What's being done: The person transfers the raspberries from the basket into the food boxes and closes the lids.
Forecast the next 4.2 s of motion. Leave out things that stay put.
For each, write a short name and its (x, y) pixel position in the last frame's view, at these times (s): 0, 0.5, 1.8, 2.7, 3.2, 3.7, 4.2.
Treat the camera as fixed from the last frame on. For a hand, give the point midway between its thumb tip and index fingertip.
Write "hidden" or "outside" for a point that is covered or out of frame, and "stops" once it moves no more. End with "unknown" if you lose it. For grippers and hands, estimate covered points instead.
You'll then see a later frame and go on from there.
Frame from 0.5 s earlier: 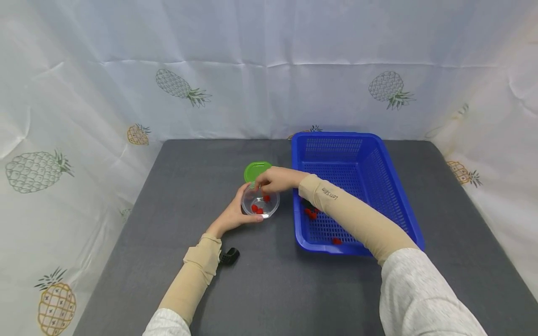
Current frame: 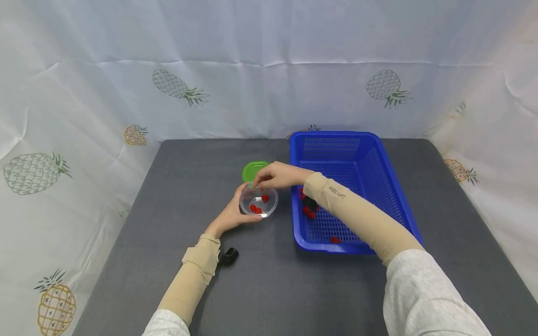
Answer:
right hand: (256, 188) (268, 172) (305, 175) (304, 189) (304, 193) (306, 190) (306, 184)

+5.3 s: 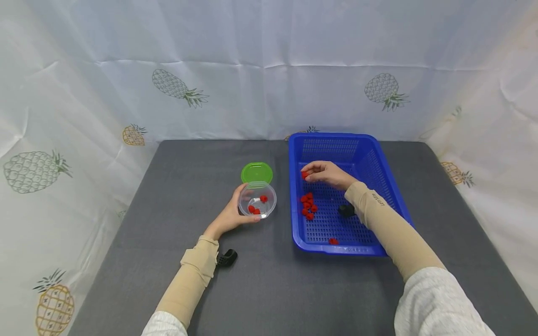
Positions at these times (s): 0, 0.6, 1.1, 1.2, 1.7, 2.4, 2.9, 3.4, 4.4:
red raspberry: (304, 175) (303, 166) (296, 158) (294, 157) (282, 158) (263, 165) (255, 178) (254, 185) (254, 194)
right hand: (305, 176) (305, 167) (297, 159) (295, 158) (282, 158) (261, 167) (254, 180) (253, 186) (254, 195)

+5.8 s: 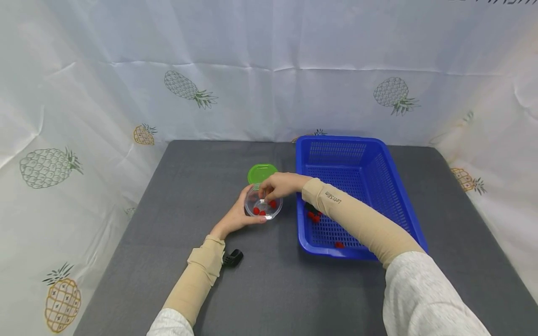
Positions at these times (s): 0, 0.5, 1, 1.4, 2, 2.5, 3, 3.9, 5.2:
red raspberry: hidden hidden (316, 198) (316, 198) (316, 198) (316, 198) (316, 198) (315, 197) (320, 182)
right hand: (262, 201) (261, 195) (275, 183) (299, 177) (318, 178) (317, 189) (315, 198) (316, 198) (319, 182)

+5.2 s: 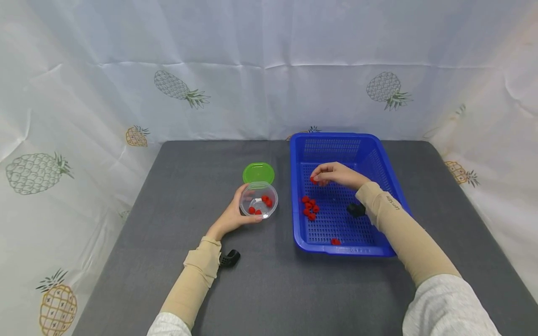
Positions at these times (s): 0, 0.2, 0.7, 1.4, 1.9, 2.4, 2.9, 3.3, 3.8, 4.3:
red raspberry: (314, 180) (313, 177) (313, 172) (295, 165) (278, 167) (265, 170) (257, 175) (254, 181) (256, 190) (257, 195)
right hand: (314, 179) (315, 177) (314, 172) (295, 163) (277, 165) (264, 169) (256, 172) (253, 181) (254, 190) (255, 196)

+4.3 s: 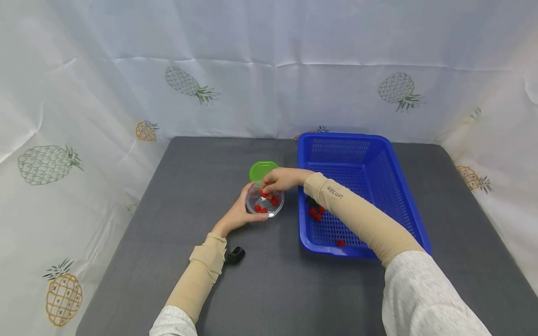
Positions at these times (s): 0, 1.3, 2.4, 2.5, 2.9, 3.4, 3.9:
red raspberry: (264, 194) (269, 207) stops
right hand: (263, 195) (261, 190) (300, 173) (305, 173) (316, 182) (322, 198) (321, 204)

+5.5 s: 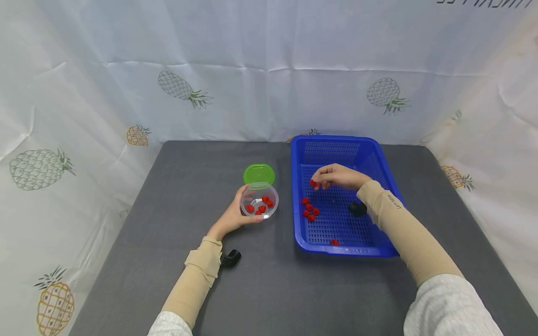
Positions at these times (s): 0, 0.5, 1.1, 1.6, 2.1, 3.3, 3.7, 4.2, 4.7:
red raspberry: (313, 184) (305, 175) (281, 172) (263, 177) (261, 185) (256, 204) stops
right hand: (314, 183) (304, 174) (278, 169) (260, 175) (258, 184) (257, 195) (257, 195) (257, 189) (276, 175)

